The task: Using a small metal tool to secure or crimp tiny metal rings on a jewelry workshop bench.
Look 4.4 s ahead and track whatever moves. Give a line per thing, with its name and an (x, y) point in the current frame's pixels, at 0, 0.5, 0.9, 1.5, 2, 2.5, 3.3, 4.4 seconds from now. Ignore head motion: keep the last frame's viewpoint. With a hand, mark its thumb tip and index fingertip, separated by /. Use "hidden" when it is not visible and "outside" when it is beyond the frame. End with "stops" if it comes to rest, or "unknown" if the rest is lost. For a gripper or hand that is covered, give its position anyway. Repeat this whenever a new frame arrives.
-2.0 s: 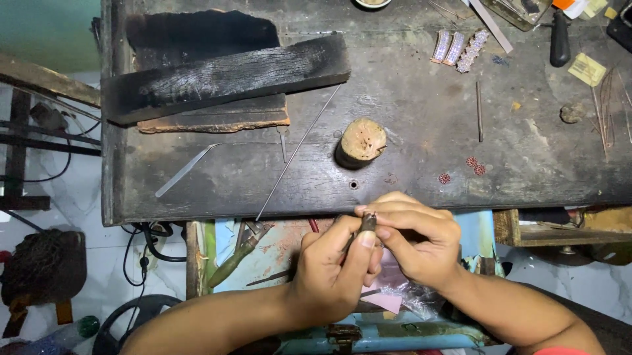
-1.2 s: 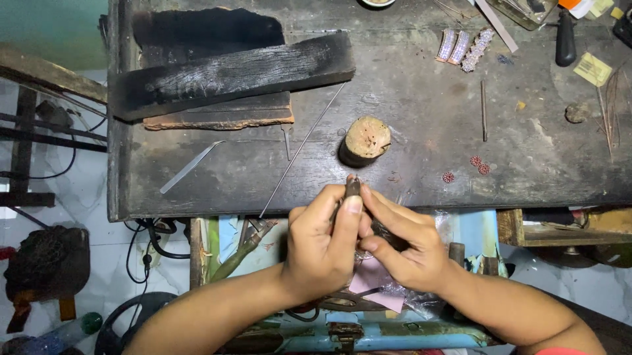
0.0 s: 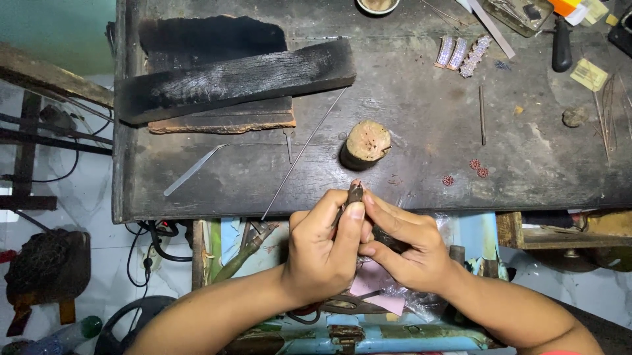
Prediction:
small red-handled metal pliers: (354, 198) (353, 198) (354, 202) (378, 226) (323, 190) (336, 201) (348, 197) (358, 196)
tiny copper ring: (358, 183) (358, 183) (359, 185) (393, 212) hidden hidden hidden hidden
tiny copper ring: hidden hidden hidden hidden hidden hidden (395, 192) (380, 200)
left hand: (356, 209)/(366, 214) (357, 209)/(367, 212) (359, 213)/(370, 212) (381, 236)/(380, 232) (333, 192)/(342, 198) (350, 205)/(355, 208) (369, 202)/(369, 195) (375, 207)/(380, 207)
right hand: (364, 248)/(368, 200) (365, 246)/(368, 201) (378, 242)/(372, 199) (402, 208)/(400, 208) (397, 219)/(386, 212) (390, 198)/(382, 183) (406, 185)/(395, 195) (384, 202)/(381, 201)

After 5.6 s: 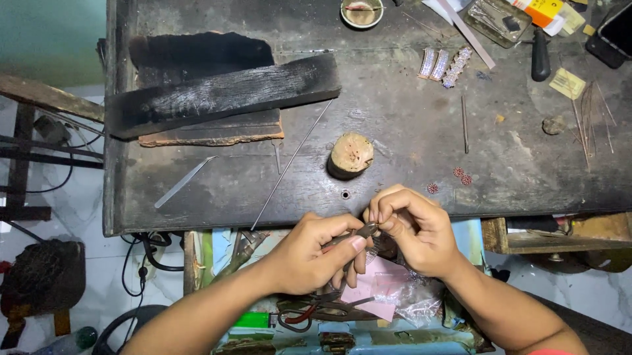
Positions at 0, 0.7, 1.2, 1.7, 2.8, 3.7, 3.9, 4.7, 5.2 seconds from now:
small red-handled metal pliers: (354, 235) (353, 238) (356, 237) (357, 233) (314, 201) (336, 214) (342, 217) (344, 224) (353, 238)
tiny copper ring: hidden hidden hidden hidden hidden hidden (362, 215) (363, 231) (373, 224)
left hand: (364, 243)/(371, 247) (365, 244)/(364, 257) (365, 244)/(360, 259) (366, 237)/(364, 254) (324, 204)/(335, 210) (349, 218)/(356, 215) (358, 224)/(357, 222) (360, 232)/(357, 242) (364, 246)/(373, 247)
right hand: (382, 218)/(382, 222) (380, 221)/(381, 226) (382, 221)/(384, 224) (380, 219)/(375, 219) (397, 190)/(395, 181) (384, 198)/(381, 199) (368, 215)/(365, 218) (368, 225)/(365, 228) (383, 216)/(381, 222)

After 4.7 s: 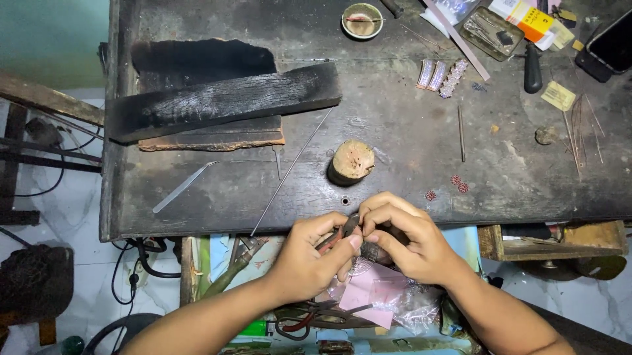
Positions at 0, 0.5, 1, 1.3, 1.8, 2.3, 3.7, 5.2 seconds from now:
small red-handled metal pliers: (345, 230) (353, 244) (355, 248) (355, 248) (355, 248) (356, 249) (356, 242) (324, 215)
tiny copper ring: (363, 237) (374, 231) (377, 237) (375, 237) (375, 239) (377, 240) (368, 230) hidden
left hand: (361, 238)/(358, 248) (364, 252)/(373, 253) (364, 256)/(372, 260) (364, 257)/(372, 261) (364, 254)/(356, 274) (365, 257)/(367, 267) (361, 245)/(367, 256) (331, 221)/(337, 221)
right hand: (368, 231)/(365, 234) (383, 223)/(380, 229) (383, 227)/(380, 233) (384, 228)/(380, 234) (381, 229)/(380, 235) (383, 230)/(380, 236) (376, 227)/(369, 229) (366, 257)/(361, 259)

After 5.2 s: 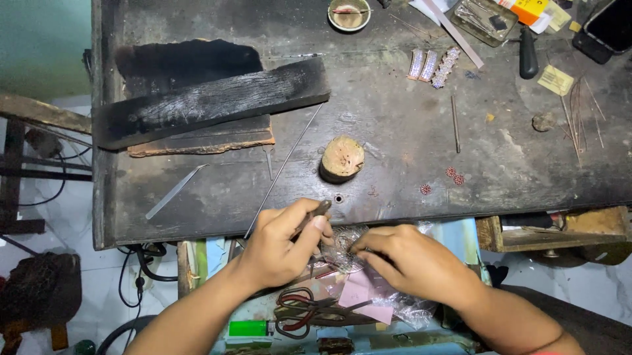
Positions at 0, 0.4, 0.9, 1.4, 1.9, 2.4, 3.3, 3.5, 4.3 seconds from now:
small red-handled metal pliers: (314, 214) (307, 207) (315, 214) (323, 220) (331, 231) (330, 225) (345, 237) stops
tiny copper ring: hidden hidden hidden (357, 206) (350, 220) (350, 224) (364, 226) (364, 227) (365, 231)
left hand: (320, 220)/(327, 219) (316, 210)/(328, 216) (325, 216)/(337, 225) (340, 225)/(339, 220) (344, 230)/(344, 221) (347, 229)/(345, 234) (355, 245)/(360, 253) (354, 246)/(358, 256) (354, 249)/(355, 263)
right hand: (360, 254)/(356, 256) (383, 197)/(385, 190) (386, 191)/(386, 191) (364, 208)/(360, 205) (356, 223)/(357, 221) (358, 222)/(356, 222) (369, 221)/(370, 226) stops

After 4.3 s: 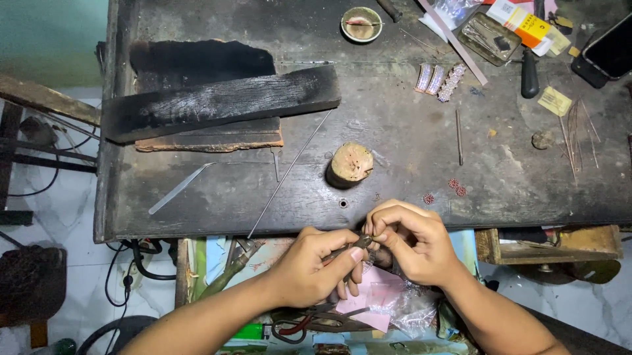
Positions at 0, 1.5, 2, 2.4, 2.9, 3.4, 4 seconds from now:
small red-handled metal pliers: (354, 246) (351, 242) (352, 234) (353, 234) (356, 239) (352, 226) (357, 238)
tiny copper ring: (372, 237) (364, 232) (360, 221) (361, 223) (363, 228) (356, 214) (363, 225)
left hand: (361, 254)/(361, 268) (358, 247)/(362, 256) (356, 241)/(356, 256) (358, 241)/(356, 259) (362, 245)/(358, 265) (358, 232)/(357, 256) (362, 243)/(363, 262)
right hand: (377, 230)/(376, 235) (371, 228)/(367, 228) (368, 221)/(361, 220) (370, 221)/(363, 222) (372, 228)/(366, 226) (365, 216)/(359, 212) (370, 226)/(365, 225)

